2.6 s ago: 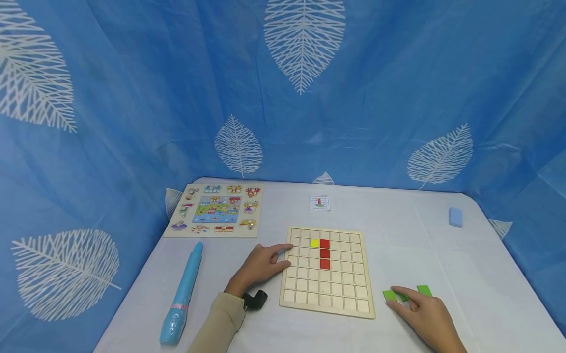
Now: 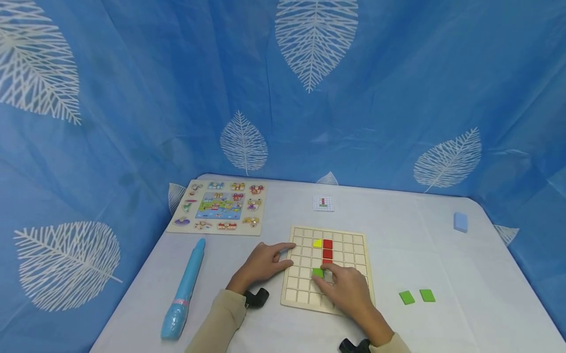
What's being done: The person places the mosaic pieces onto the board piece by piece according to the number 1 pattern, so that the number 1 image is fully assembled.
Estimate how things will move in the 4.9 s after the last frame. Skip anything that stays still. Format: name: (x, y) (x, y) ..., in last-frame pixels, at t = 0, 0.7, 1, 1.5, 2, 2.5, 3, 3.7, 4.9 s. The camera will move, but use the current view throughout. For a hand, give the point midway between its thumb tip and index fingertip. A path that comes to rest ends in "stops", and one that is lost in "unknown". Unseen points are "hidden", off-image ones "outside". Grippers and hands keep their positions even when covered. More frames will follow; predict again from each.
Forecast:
right hand: (319, 275) (317, 276) (318, 275) (333, 278) (362, 284) (402, 295) (410, 299) (410, 300) (403, 296)

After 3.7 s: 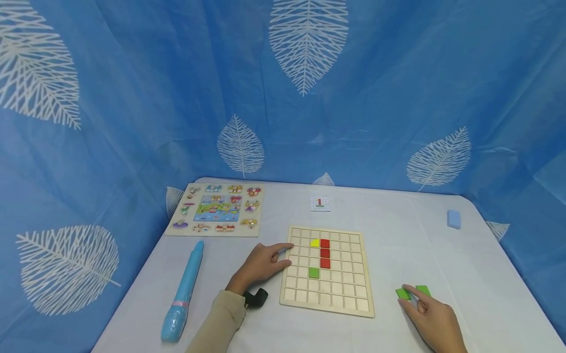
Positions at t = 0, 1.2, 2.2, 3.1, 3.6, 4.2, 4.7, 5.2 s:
green square mosaic tile: (402, 294) (397, 291) (357, 279) (325, 273) stops
right hand: (406, 296) (399, 292) (357, 280) (323, 276) (324, 275) (327, 275) (352, 278) (408, 289)

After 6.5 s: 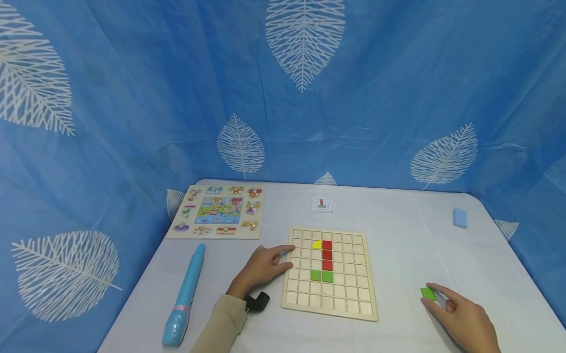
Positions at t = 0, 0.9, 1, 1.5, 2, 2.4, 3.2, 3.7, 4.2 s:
green square mosaic tile: (428, 293) (409, 293) (401, 291) (370, 286) (347, 282) (339, 279) stops
left hand: (295, 257) (295, 258) (295, 257) (296, 258) (295, 258) (295, 257) (296, 257) (295, 256) (276, 208)
right hand: (432, 295) (407, 294) (400, 293) (368, 288) (343, 286) (335, 282) (336, 279) (345, 271) (420, 225)

